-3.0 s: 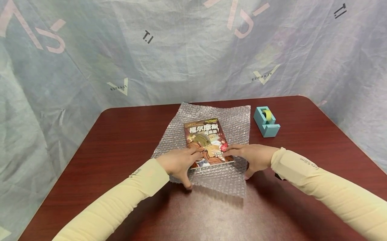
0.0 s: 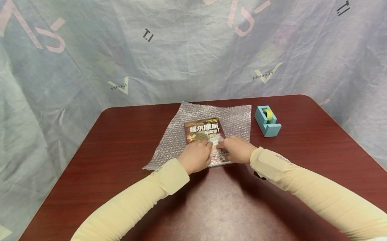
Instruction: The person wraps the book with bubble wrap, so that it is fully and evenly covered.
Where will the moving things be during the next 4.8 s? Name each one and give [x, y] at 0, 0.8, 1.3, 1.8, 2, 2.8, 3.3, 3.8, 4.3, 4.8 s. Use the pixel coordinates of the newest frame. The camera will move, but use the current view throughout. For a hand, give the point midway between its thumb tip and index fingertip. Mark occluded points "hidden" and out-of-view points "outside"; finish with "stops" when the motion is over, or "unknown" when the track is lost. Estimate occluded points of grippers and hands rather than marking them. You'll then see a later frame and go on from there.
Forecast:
left hand: [211, 153] [216, 153] [218, 159] stops
right hand: [221, 154] [222, 153] [224, 145] [244, 132] [249, 131] [246, 133] [238, 141] [237, 136] [228, 142] [223, 145]

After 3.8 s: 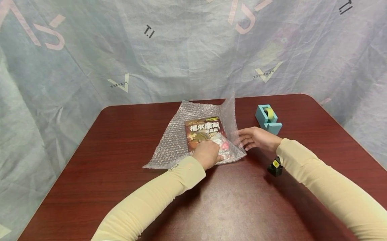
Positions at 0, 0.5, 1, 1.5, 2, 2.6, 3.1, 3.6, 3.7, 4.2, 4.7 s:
left hand: [219, 158] [218, 157] [218, 156] [218, 155] [218, 157] [214, 156] [211, 154] [192, 146] [187, 144] [166, 146] [163, 154]
right hand: [238, 134] [229, 141] [224, 143] [219, 140] stops

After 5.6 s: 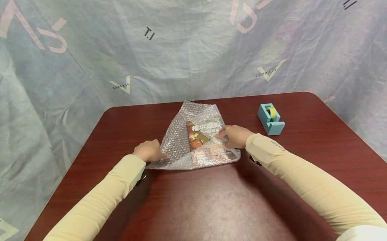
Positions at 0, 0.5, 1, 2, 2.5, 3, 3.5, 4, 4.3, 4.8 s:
clear bubble wrap sheet: [198, 137] [198, 137] [198, 137] [205, 136] [208, 136] stops
left hand: [163, 155] [159, 154] [160, 154] [186, 136] [201, 136] [214, 141] [219, 143] [217, 152] stops

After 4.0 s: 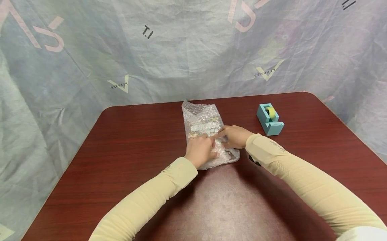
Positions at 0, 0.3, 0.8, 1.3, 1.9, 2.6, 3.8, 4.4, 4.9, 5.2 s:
left hand: [216, 152] [215, 150] [214, 149] [212, 148] [192, 118] [187, 111] [196, 115] [203, 125] [208, 125] [209, 129]

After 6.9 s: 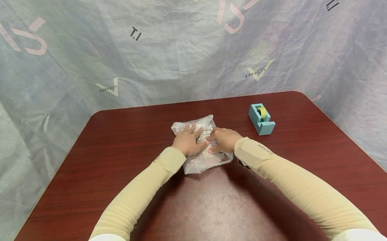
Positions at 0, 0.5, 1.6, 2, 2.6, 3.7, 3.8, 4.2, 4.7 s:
right hand: [208, 145] [208, 145] [207, 144] [208, 144] [209, 146] [212, 135] [215, 132] [229, 121] [251, 114]

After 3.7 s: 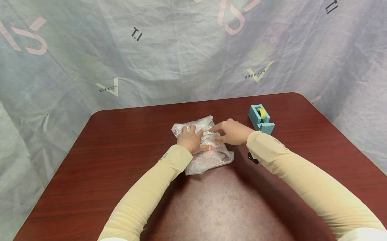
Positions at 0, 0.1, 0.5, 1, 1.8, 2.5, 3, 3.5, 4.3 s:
right hand: [213, 136] [215, 133] [230, 121] [251, 115] [271, 119] [270, 123] [270, 120] [269, 120] [267, 121]

